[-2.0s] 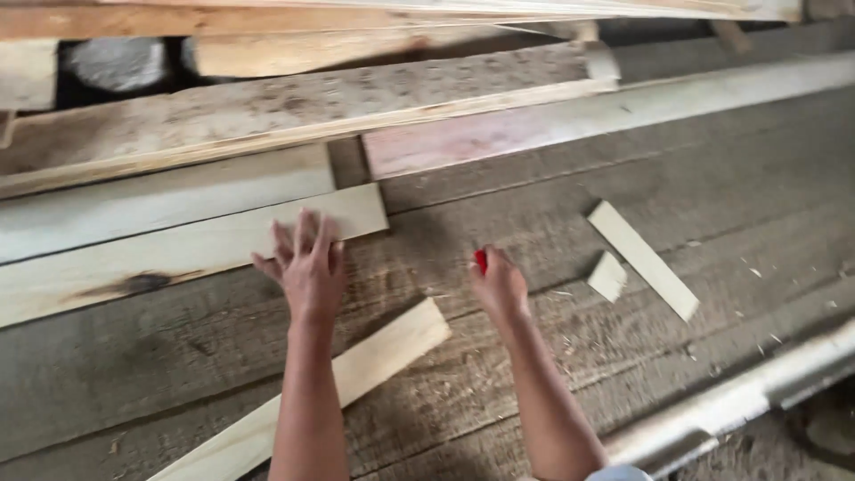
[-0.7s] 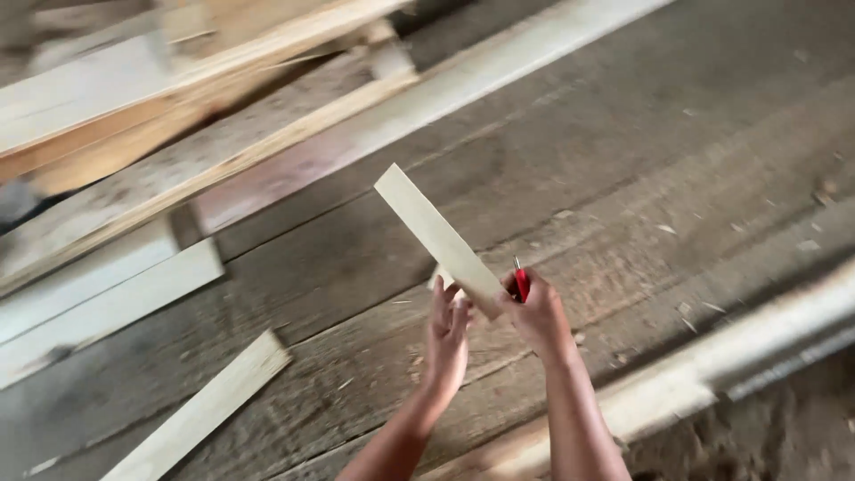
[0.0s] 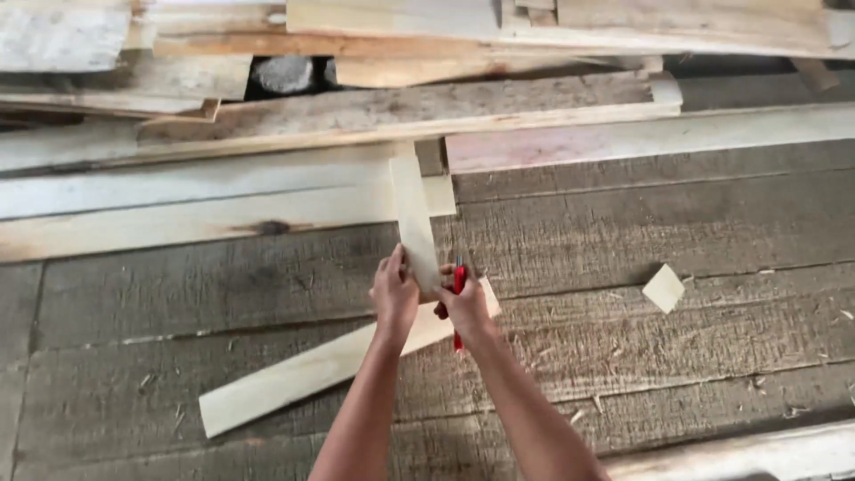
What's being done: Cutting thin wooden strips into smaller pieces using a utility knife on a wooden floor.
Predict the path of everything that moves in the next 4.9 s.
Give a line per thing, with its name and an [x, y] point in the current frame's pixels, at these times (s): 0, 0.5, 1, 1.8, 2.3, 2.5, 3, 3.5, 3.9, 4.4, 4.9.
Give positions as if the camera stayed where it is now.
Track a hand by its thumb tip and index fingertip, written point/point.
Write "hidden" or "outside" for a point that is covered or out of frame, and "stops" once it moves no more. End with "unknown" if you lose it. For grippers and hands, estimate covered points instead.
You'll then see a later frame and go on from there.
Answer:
red utility knife: [458, 302] [449, 304] [423, 298] [455, 269] [441, 244] [436, 243] [437, 241] [439, 243] [440, 250] [440, 271] [453, 304]
left hand: [411, 271]/[403, 249] [404, 231]/[403, 204] [409, 231]/[400, 203] [412, 234]/[407, 208] [414, 234]/[414, 205] stops
right hand: [435, 287]/[441, 275] [429, 295]/[432, 285] [414, 303]/[432, 285] [441, 262]/[449, 257] [430, 224]/[440, 228] [427, 221]/[435, 226] [431, 219]/[438, 223] [430, 220]/[437, 224] [426, 219]/[437, 226] [429, 245]/[439, 253] [437, 272]/[450, 269]

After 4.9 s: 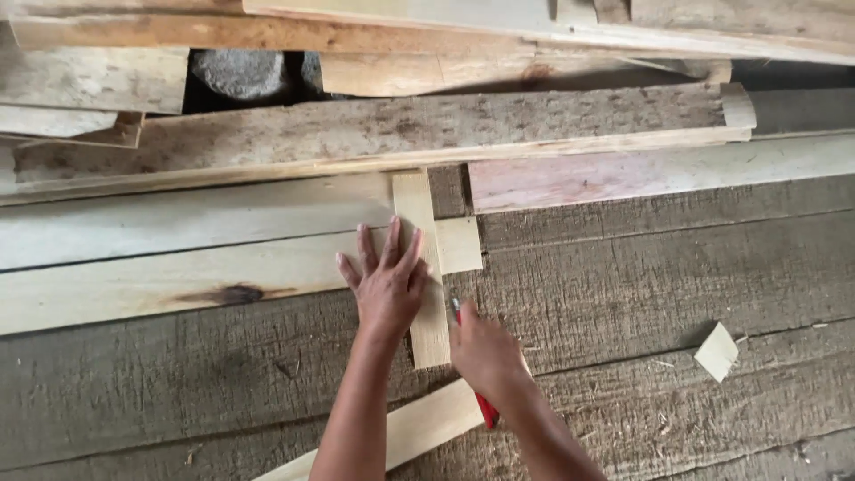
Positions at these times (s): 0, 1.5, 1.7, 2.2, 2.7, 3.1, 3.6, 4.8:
red utility knife: [474, 363] [474, 360] [470, 301] [461, 289] [467, 331] [474, 336] [453, 284] [461, 298]
right hand: [453, 323]/[466, 311] [457, 320]/[476, 293] [465, 270]/[472, 265] [443, 251]/[454, 254] [452, 297]/[463, 295] [459, 297]/[471, 294] [438, 247]/[447, 251] [451, 267]/[459, 263]

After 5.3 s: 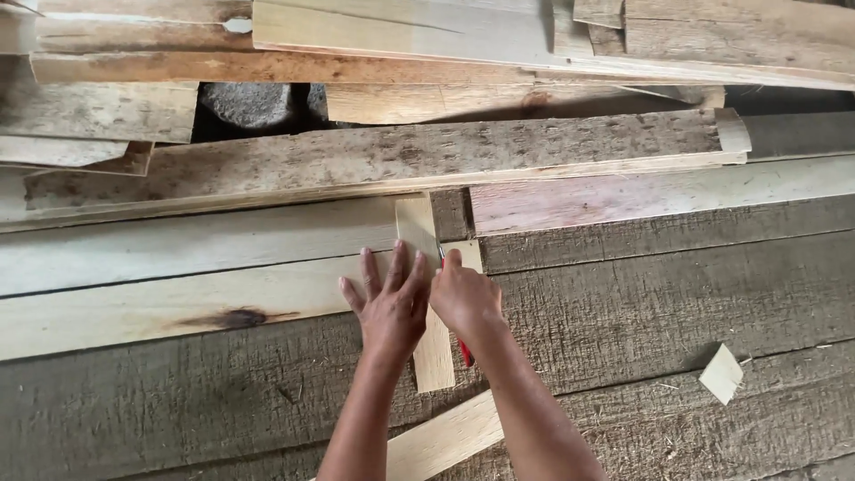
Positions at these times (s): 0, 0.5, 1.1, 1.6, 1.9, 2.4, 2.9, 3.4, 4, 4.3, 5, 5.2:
red utility knife: [454, 307] [458, 351] [468, 415] stops
short narrow wooden strip: [425, 293] [421, 292] [422, 296] [421, 294] [422, 294] [419, 291] [419, 294] [419, 292] [375, 290] [339, 397] [333, 435] [333, 435]
long wooden strip with dark knot: [227, 299] [227, 299] [227, 299] [227, 299] [227, 299] [227, 299] [227, 299] [227, 299] [193, 307] [154, 335] [145, 411] [142, 448]
left hand: [429, 287]/[424, 254] [426, 285]/[420, 253] [422, 290]/[418, 254] [420, 290]/[417, 251] [420, 292]/[417, 250] [420, 288]/[415, 251] [421, 291]/[416, 254] [421, 290]/[416, 253] [397, 316]/[377, 267] [378, 403]/[318, 370] [395, 355]/[414, 337] [402, 376]/[422, 356]
right hand: [438, 274]/[448, 274] [443, 318]/[454, 315] [467, 313]/[472, 313] [463, 270]/[477, 260] [463, 267]/[477, 258] [434, 263]/[477, 246] [430, 264]/[475, 244] [430, 263]/[475, 243] [465, 255]/[465, 246] [487, 254]/[479, 259] [549, 312]/[528, 320] [569, 343]/[512, 332]

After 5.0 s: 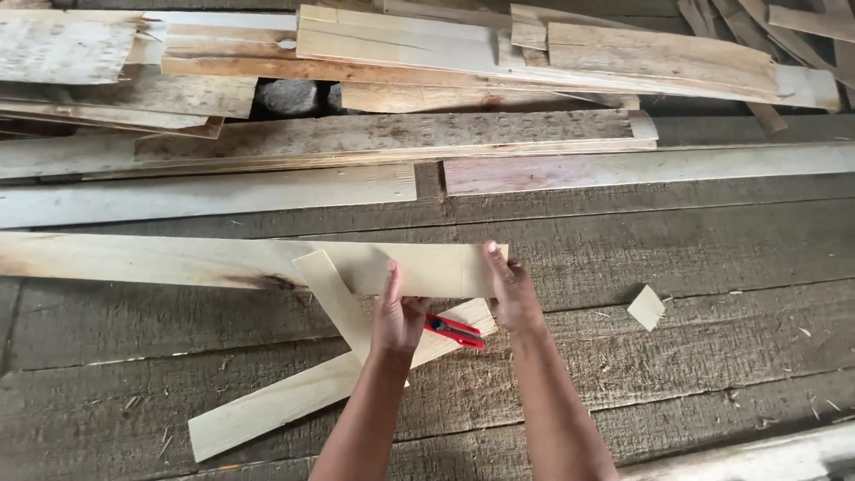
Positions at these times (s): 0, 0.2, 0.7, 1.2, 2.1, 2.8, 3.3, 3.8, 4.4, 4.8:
red utility knife: [452, 330] [452, 330] [452, 330] [452, 330] [452, 330] [425, 319] [520, 274] [496, 267] [475, 267] [462, 262]
short narrow wooden strip: [347, 315] [347, 315] [347, 315] [360, 329] [435, 357] stops
long wooden strip with dark knot: [247, 263] [251, 266] [264, 266] [281, 265] [296, 264] [283, 332] [286, 345] [303, 339] [311, 340] [313, 340]
left hand: [390, 270]/[404, 267] [394, 274]/[408, 270] [419, 276]/[430, 282] [362, 306]/[331, 263] [381, 293]/[399, 252] [394, 284]/[406, 253] [412, 295]/[391, 258] [449, 288]/[434, 256] stops
right hand: [492, 244]/[484, 262] [495, 243]/[467, 255] [470, 258]/[481, 256] [487, 252]/[500, 252] [499, 241]/[504, 240] [425, 330]/[435, 319] [518, 256]/[515, 264] [495, 252]/[499, 257] [476, 257]/[483, 257] [461, 267]/[468, 269]

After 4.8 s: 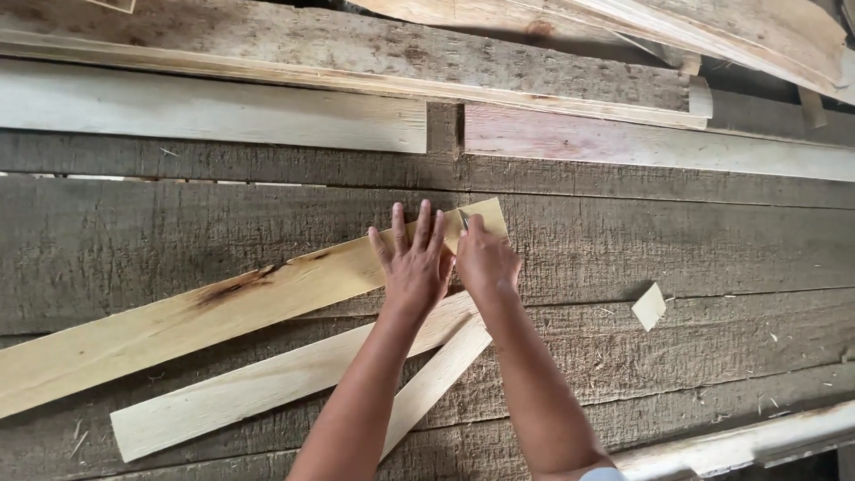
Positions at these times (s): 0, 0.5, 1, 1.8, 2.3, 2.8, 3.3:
red utility knife: [473, 240] [471, 240] [474, 255] [568, 341] stops
long wooden strip with dark knot: [254, 302] [248, 302] [246, 306] [239, 296] [228, 285] stops
small square wood piece: hidden hidden hidden [497, 228] [479, 224] [469, 190] [467, 130]
left hand: [449, 258]/[438, 213] [449, 255]/[438, 213] [453, 251]/[439, 210] [460, 259]/[439, 212] [448, 222]/[449, 225] [452, 207]/[447, 186] [444, 159]/[452, 137]
right hand: [463, 236]/[470, 238] [466, 236]/[471, 234] [469, 260]/[478, 255] [513, 249]/[529, 236] [494, 239]/[497, 236] [483, 219]/[500, 203] [472, 157]/[483, 142]

